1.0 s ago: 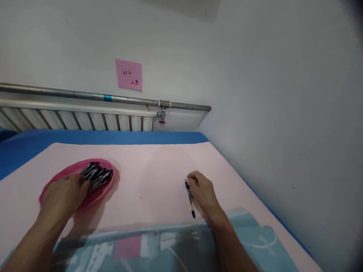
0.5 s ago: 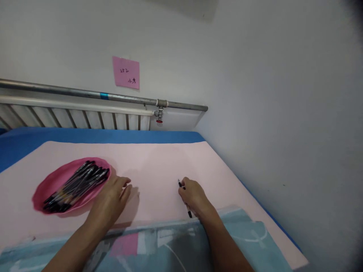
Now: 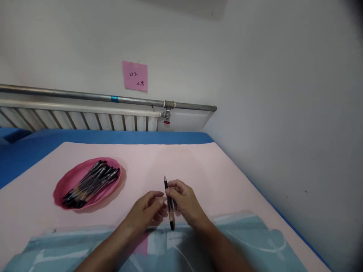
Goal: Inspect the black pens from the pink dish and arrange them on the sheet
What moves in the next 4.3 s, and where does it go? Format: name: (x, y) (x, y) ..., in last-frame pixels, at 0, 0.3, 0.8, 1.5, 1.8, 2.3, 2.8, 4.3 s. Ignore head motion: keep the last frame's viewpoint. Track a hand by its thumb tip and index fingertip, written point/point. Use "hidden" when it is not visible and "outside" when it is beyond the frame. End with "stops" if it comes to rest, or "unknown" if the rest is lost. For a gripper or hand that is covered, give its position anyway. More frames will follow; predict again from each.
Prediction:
black gel pen: (169, 203) (161, 206) (159, 202) (156, 196) (161, 201) (162, 203) (160, 203) hidden
clear pen cap with black clip: (173, 204) (168, 205) (168, 195) (173, 183) (181, 178) (181, 179) (169, 187) hidden
bunch of black pens: (91, 185) (91, 185) (91, 185) (91, 185) (91, 185) (91, 185) (91, 185) (95, 178)
left hand: (165, 197)/(165, 196) (166, 198)/(166, 196) (169, 199)/(162, 203) (163, 190)/(162, 199) (164, 194)/(168, 203) (167, 197)/(170, 206) (169, 199)/(167, 209) (102, 183)/(93, 168)
right hand: (167, 189)/(166, 187) (163, 191)/(163, 188) (166, 185)/(167, 184) (173, 181)/(172, 183) (183, 175)/(182, 178) (182, 176)/(179, 179) (169, 186)/(171, 190) (162, 194)/(161, 196)

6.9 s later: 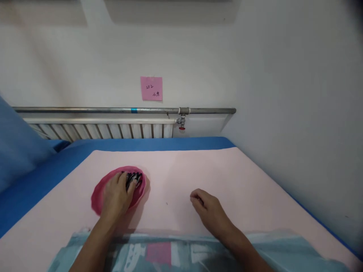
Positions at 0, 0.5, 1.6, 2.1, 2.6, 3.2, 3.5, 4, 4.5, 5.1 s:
black gel pen: hidden hidden hidden hidden hidden (139, 183) (162, 200) (184, 222) (184, 219) (152, 201)
clear pen cap with black clip: hidden hidden hidden hidden hidden (145, 168) (168, 180) (187, 200) (187, 198) (169, 207)
left hand: (135, 179)/(129, 173) (142, 182)/(146, 193) (134, 174)/(139, 194) (108, 170)/(121, 182) (134, 183)/(130, 186) (143, 179)/(141, 181) (165, 189)/(167, 194) (191, 207)/(189, 216) (191, 206)/(192, 211) (157, 187)/(161, 187)
right hand: (193, 196)/(193, 202) (225, 183)/(210, 184) (221, 177)/(206, 195) (197, 189)/(196, 194) (183, 212)/(178, 216) (184, 212)/(178, 216) (183, 204)/(178, 208) (190, 190)/(182, 196) (191, 184)/(184, 189) (165, 210)/(161, 206)

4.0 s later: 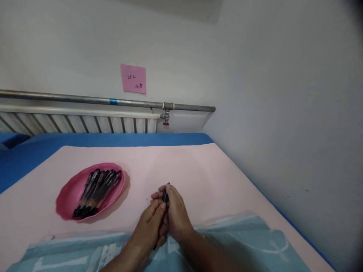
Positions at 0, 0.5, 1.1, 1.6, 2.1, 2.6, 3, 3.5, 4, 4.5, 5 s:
black gel pen: (161, 215) (162, 213) (129, 198) (137, 201) (147, 210) stops
clear pen cap with black clip: (166, 194) (166, 192) (148, 202) (152, 207) hidden hidden hidden hidden hidden hidden hidden
small silver pen tip: hidden hidden (137, 173) (147, 177) (163, 186) (163, 186) (164, 186) (164, 186) hidden hidden hidden
left hand: (168, 201)/(167, 210) (169, 200)/(170, 204) (134, 183)/(140, 183) (141, 187)/(148, 189) (159, 201)/(156, 204) (158, 201)/(155, 208) (158, 200)/(156, 211) (157, 199)/(157, 214) stops
right hand: (169, 184)/(160, 191) (170, 179)/(164, 183) (144, 206)/(140, 202) (153, 192)/(149, 199) (158, 186)/(158, 195) (161, 185)/(157, 190) (163, 184)/(159, 188) (165, 183)/(159, 184) (165, 183)/(161, 186) (165, 183)/(163, 187) (166, 183)/(164, 185)

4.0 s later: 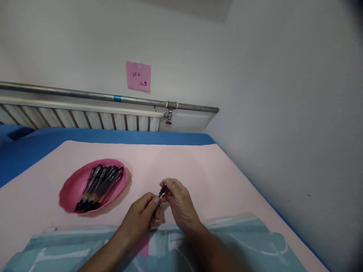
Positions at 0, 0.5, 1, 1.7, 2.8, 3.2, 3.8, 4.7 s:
black gel pen: (153, 208) (153, 208) (153, 207) (153, 205) (147, 209) (139, 199) (137, 201) (136, 205)
clear pen cap with black clip: hidden hidden hidden hidden (157, 201) (157, 201) (156, 202) (142, 199)
thin black ink refill: hidden hidden hidden hidden (178, 185) (164, 197) (143, 203) (141, 205)
left hand: (160, 196)/(160, 210) (161, 197)/(161, 210) (161, 198)/(161, 210) (162, 198)/(161, 209) (160, 203)/(153, 214) (154, 195)/(148, 201) (146, 194)/(140, 202) (138, 203)/(137, 207)
right hand: (168, 181)/(164, 184) (168, 181)/(165, 185) (169, 181)/(167, 183) (182, 175)/(178, 176) (192, 172)/(191, 175) (177, 179)/(175, 182) (163, 192)/(161, 195) (146, 201)/(145, 202)

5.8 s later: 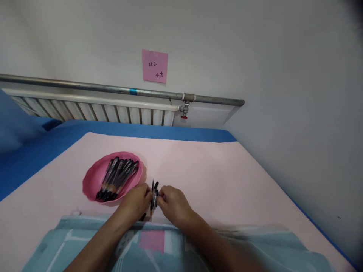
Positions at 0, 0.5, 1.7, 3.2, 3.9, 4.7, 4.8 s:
left hand: (152, 191)/(151, 197) (151, 193)/(151, 194) (150, 192)/(152, 193) (150, 199)/(151, 195) (146, 202)/(149, 200) (147, 191)/(147, 193) (143, 185)/(144, 186)
right hand: (160, 196)/(160, 200) (160, 195)/(160, 200) (161, 199)/(157, 199) (160, 204)/(156, 198) (160, 200)/(154, 196) (163, 197)/(156, 193) (163, 197)/(156, 193)

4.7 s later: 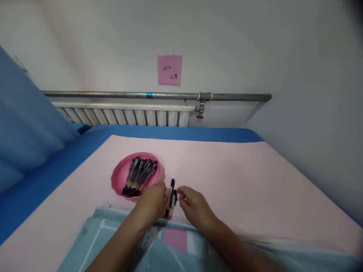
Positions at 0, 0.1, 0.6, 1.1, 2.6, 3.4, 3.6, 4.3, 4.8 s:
black gel pen: hidden hidden hidden (160, 176) (200, 208) (178, 196) (181, 195) (189, 206) (186, 204)
clear pen cap with black clip: hidden hidden hidden (168, 162) (203, 191) (201, 188) (201, 191) hidden hidden
left hand: (166, 190)/(165, 192) (162, 184)/(163, 186) (139, 173)/(137, 173) (162, 174)/(161, 174) (206, 201)/(205, 196) (185, 187)/(186, 186) (187, 188)/(190, 189) (197, 197)/(199, 203) (197, 199)/(196, 203)
right hand: (182, 197)/(174, 193) (182, 197)/(174, 193) (182, 195)/(176, 192) (189, 189)/(184, 190) (203, 178)/(197, 183) (200, 189)/(199, 190) (201, 188)/(199, 188) (201, 182)/(195, 183) (198, 184)/(197, 188)

